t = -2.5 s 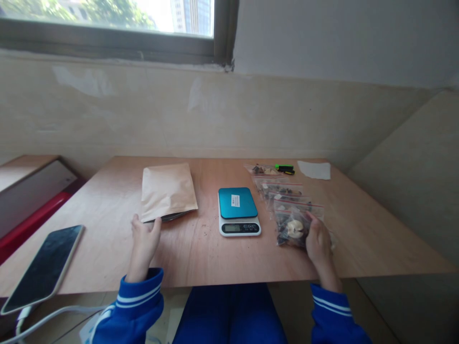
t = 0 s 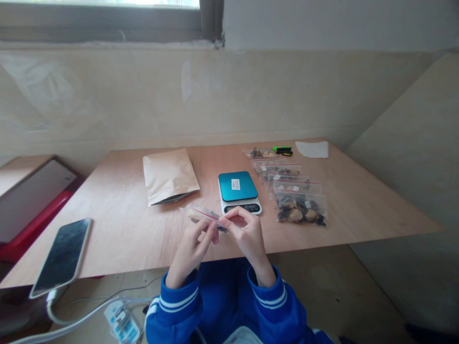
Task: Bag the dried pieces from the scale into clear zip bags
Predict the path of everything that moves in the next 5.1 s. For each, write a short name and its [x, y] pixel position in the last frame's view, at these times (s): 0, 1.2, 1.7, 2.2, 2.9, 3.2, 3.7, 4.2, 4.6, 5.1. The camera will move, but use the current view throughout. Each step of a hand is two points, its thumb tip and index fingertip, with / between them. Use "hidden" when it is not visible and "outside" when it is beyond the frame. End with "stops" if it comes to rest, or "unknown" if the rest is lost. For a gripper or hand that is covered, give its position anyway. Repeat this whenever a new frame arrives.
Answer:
clear zip bag of dried pieces: [207, 218] [219, 220] [217, 225] [210, 225] [200, 229] [184, 226] stops
brown kraft paper pouch: [170, 176] [170, 176] [170, 176] [170, 176] [170, 176] [170, 176] [170, 176] [172, 169] [192, 173] [187, 182]
round cream-colored dried piece: hidden [211, 206] [214, 214] [221, 216] [228, 208] [235, 205] [242, 205] [245, 205] [239, 173] [202, 166]
left hand: [217, 226]/[215, 242] [202, 211]/[206, 207] [199, 210]/[209, 214] [196, 210]/[205, 213] [186, 217]/[193, 216] [176, 220]/[178, 218] [160, 203]/[157, 189] [163, 191]/[166, 182] [171, 173]/[162, 172] [177, 171]/[174, 174]
right hand: [223, 214]/[227, 219] [226, 214]/[227, 203] [208, 228]/[213, 205] [210, 223]/[222, 206] [217, 208]/[221, 201] [224, 204]/[229, 198] [232, 203]/[235, 197] [234, 204]/[238, 197] [227, 176]/[232, 162] [212, 166]/[185, 158]

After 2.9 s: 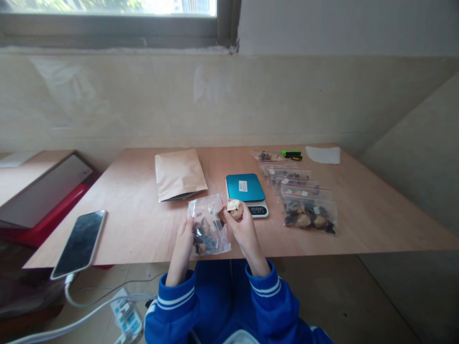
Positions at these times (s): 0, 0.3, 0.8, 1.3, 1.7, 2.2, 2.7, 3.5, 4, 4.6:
clear zip bag of dried pieces: [209, 226] [193, 223] stops
brown kraft paper pouch: [180, 175] [180, 175] [180, 175] [183, 168] [203, 172] [201, 179] [201, 176] [204, 173] [207, 184] [195, 175]
round cream-colored dried piece: [235, 208] [242, 206] [249, 206] [252, 206] [249, 175] [213, 166] [213, 192] hidden hidden hidden
left hand: [194, 214]/[201, 215] [184, 217]/[185, 215] [169, 200]/[167, 186] [173, 188]/[176, 180] [183, 171]/[174, 170] [190, 169]/[186, 173] [188, 164]/[185, 168] [186, 165]/[181, 169] [185, 190]/[180, 190] [190, 246]/[190, 234]
right hand: [224, 208]/[229, 201] [232, 204]/[236, 199] [239, 204]/[243, 198] [242, 205]/[245, 198] [237, 177]/[242, 164] [223, 166]/[199, 157] [215, 162]/[201, 142] [193, 295]/[182, 299] [218, 206]/[206, 196] [207, 201]/[199, 198]

